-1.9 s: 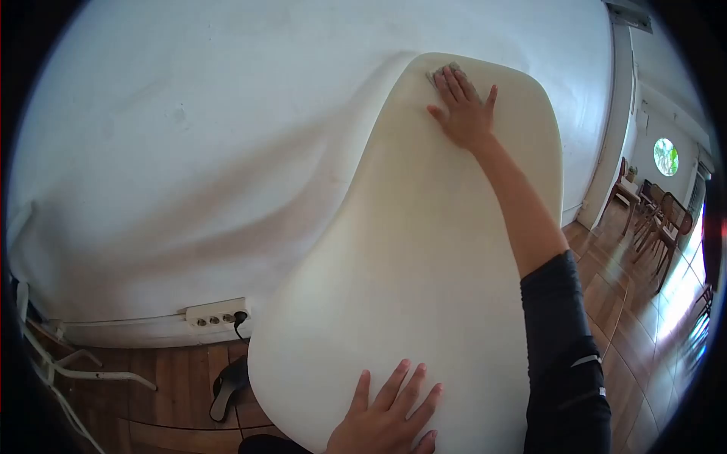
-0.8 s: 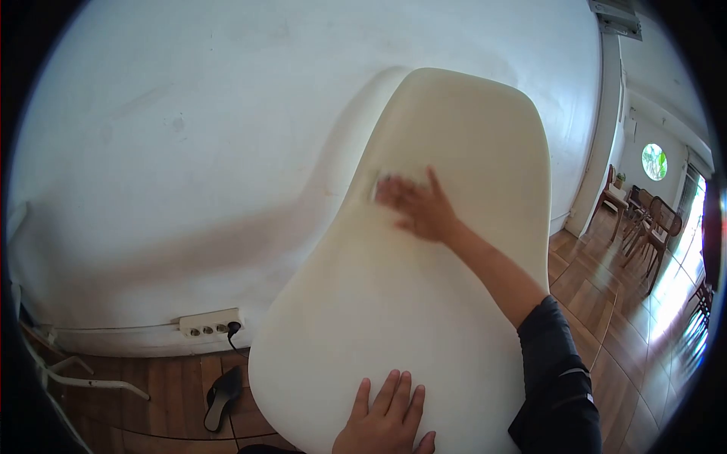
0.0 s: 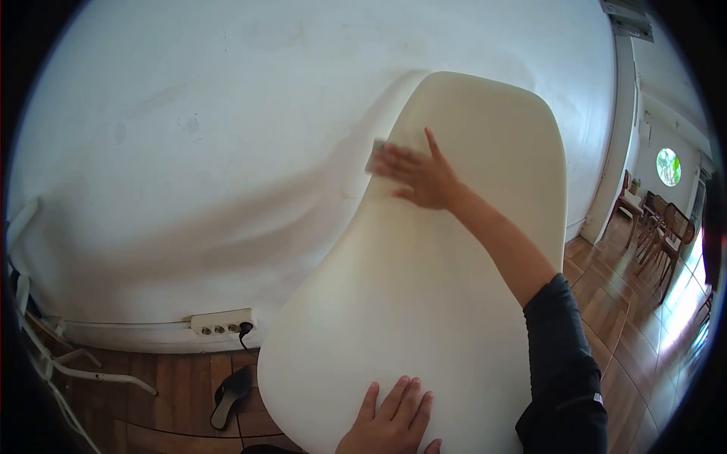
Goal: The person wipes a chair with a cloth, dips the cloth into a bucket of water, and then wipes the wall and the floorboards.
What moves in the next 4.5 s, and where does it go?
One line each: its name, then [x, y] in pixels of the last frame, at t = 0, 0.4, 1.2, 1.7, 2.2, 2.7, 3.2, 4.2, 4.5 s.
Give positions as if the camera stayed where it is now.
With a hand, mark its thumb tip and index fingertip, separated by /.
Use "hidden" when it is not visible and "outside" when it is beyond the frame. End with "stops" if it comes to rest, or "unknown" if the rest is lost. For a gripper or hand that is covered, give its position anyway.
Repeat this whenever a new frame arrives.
small white cleaning cloth: [379, 158] [442, 103] [461, 199] [401, 236] [447, 264] [500, 317] [426, 242] [532, 286] [525, 253]
right hand: [393, 191]/[374, 163] [432, 135]/[436, 101] [467, 234]/[456, 200] [396, 276]/[397, 238] [437, 292]/[441, 263] [489, 350]/[499, 312] [422, 274]/[420, 244] [530, 312]/[526, 288] [516, 286]/[515, 255]

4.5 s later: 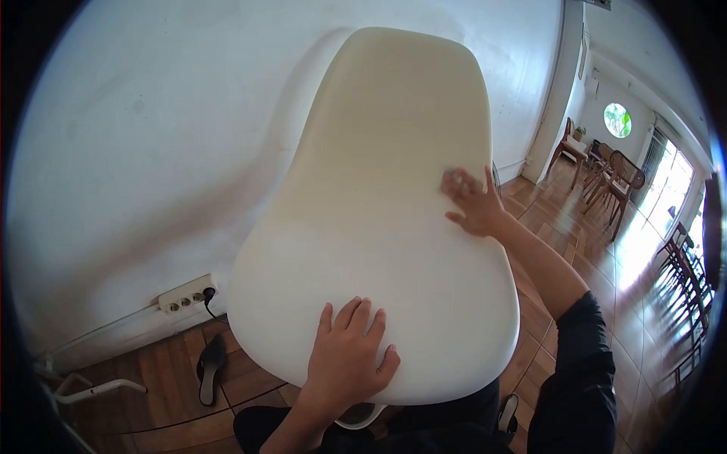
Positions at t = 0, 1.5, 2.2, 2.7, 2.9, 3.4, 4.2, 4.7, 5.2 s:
small white cleaning cloth: [453, 182] [316, 204] [454, 102] [445, 103] [434, 81] [395, 123] [392, 63] [318, 162] [410, 39]
left hand: [387, 347]/[380, 313] [381, 332]/[363, 303] [384, 340]/[370, 324] [386, 343]/[371, 325] [386, 343]/[372, 323] [390, 344]/[373, 325] [393, 345]/[373, 328] [388, 350]/[373, 323] [389, 350]/[373, 326]
right hand: [448, 212]/[445, 184] [317, 232]/[313, 207] [445, 139]/[445, 104] [442, 136]/[433, 107] [430, 109]/[430, 77] [409, 147]/[391, 124] [377, 96]/[378, 63] [338, 190]/[318, 169] [393, 59]/[399, 33]

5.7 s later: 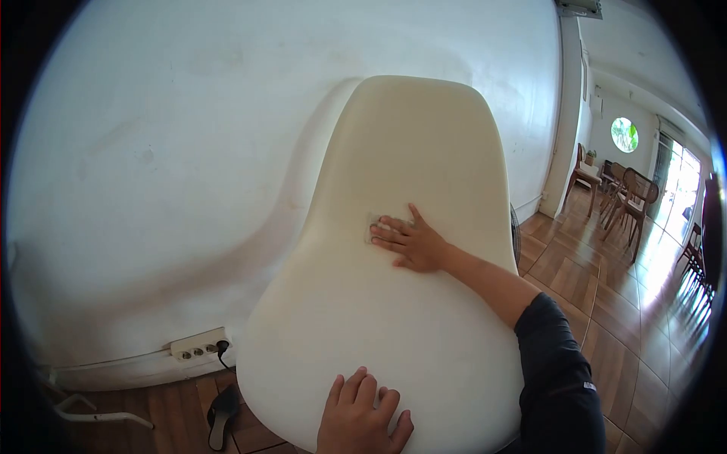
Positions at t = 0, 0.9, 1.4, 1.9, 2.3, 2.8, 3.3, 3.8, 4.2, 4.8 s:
white plastic chair with wooden legs: [392, 272] [392, 272] [392, 272] [392, 272] [392, 272] [392, 272] [403, 273] [410, 262] [413, 257] [413, 257]
small white cleaning cloth: [377, 229] [449, 247] [466, 131] [467, 225] [333, 252] [311, 385] [512, 377] [569, 315] [508, 450] outside
left hand: [405, 414]/[387, 394] [399, 411]/[385, 397] [401, 412]/[387, 401] [402, 408]/[389, 395] [394, 405]/[384, 402] [367, 412]/[359, 424] [265, 368]/[240, 343] [331, 408]/[284, 382] outside [408, 438]/[416, 440]
right hand: [395, 260]/[375, 234] [460, 275]/[444, 254] [465, 166]/[459, 137] [448, 269]/[453, 229] [317, 272]/[323, 241] [351, 398]/[308, 383] [527, 397]/[527, 374] [573, 333]/[577, 306] outside/[524, 438] outside/[511, 452]

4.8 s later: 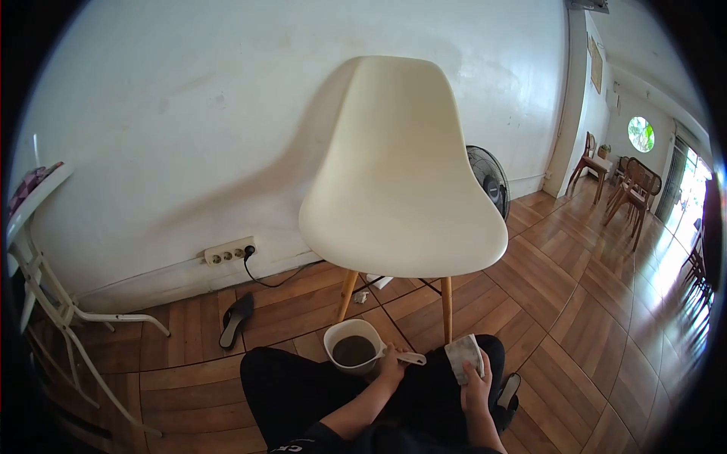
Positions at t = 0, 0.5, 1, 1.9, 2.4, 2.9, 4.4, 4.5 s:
small white cleaning cloth: [465, 358] [448, 354] [397, 326] [245, 305] hidden hidden hidden hidden
white water dipper with handle: [353, 347] [350, 346] [353, 348] [244, 310] [274, 307] [284, 311] [287, 305] [287, 305]
left hand: [390, 339]/[397, 343] [372, 350]/[376, 360] [369, 370]/[359, 383] [254, 334]/[254, 341] [280, 330]/[275, 338] [281, 338]/[282, 347] [225, 409]/[222, 396] [222, 400]/[219, 388]
right hand: [464, 361]/[472, 343] [449, 357]/[456, 340] [414, 336]/[396, 309] [243, 320]/[247, 302] [262, 306]/[277, 309] [280, 301]/[288, 307] [290, 330]/[299, 328] [288, 325]/[299, 322]

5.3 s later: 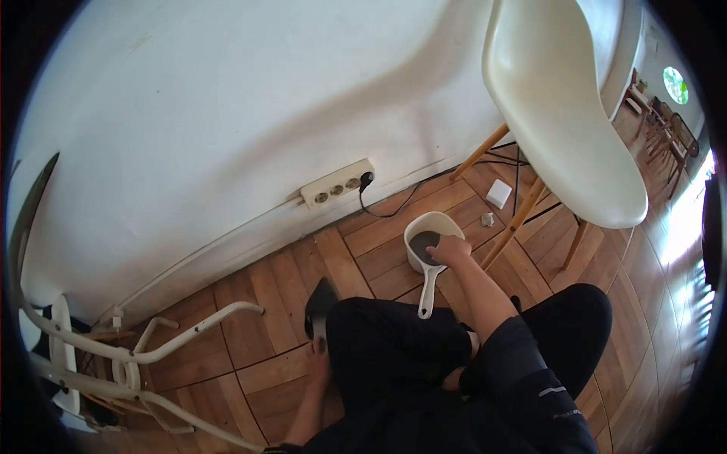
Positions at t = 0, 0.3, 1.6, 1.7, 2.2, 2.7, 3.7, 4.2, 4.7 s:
small white cleaning cloth: hidden hidden hidden hidden [435, 241] [439, 235] hidden hidden [404, 206]
white water dipper with handle: [434, 242] [434, 242] [434, 242] [434, 242] [434, 242] [434, 242] [437, 247] [458, 234] [455, 237]
black pointed slipper: [320, 314] [298, 386] [308, 407] [315, 424] outside hidden hidden hidden hidden
left hand: [334, 352]/[331, 333] [337, 400]/[318, 388] [334, 412]/[323, 409] [340, 425]/[330, 423] outside [393, 274]/[384, 277] [426, 300]/[422, 277] [437, 273]/[433, 250] [316, 248]/[315, 257]
right hand: [427, 249]/[442, 245] [424, 254]/[440, 248] [423, 254]/[428, 244] [421, 254]/[428, 248] [435, 245]/[436, 233] [428, 224]/[428, 220] [433, 215]/[439, 232] [449, 205]/[451, 222] [389, 203]/[400, 209]

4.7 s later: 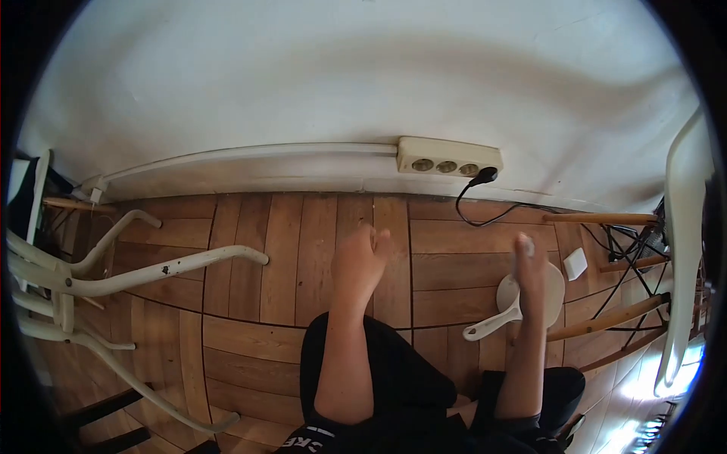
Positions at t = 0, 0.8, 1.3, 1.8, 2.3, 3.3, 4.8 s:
small white cleaning cloth: [526, 246] [453, 192] [408, 180] [437, 187] [462, 194] hidden [413, 199]
left hand: [388, 234]/[377, 241] [374, 197]/[369, 207] [381, 196]/[375, 207] [384, 198]/[381, 205] [369, 201]/[369, 209] [401, 207]/[393, 223] [379, 207]/[371, 224]
right hand: [514, 233]/[515, 244] [445, 185]/[458, 189] [367, 172]/[402, 170] [394, 177]/[414, 173] [443, 179]/[462, 181] [412, 190]/[434, 192] [415, 191]/[431, 183]

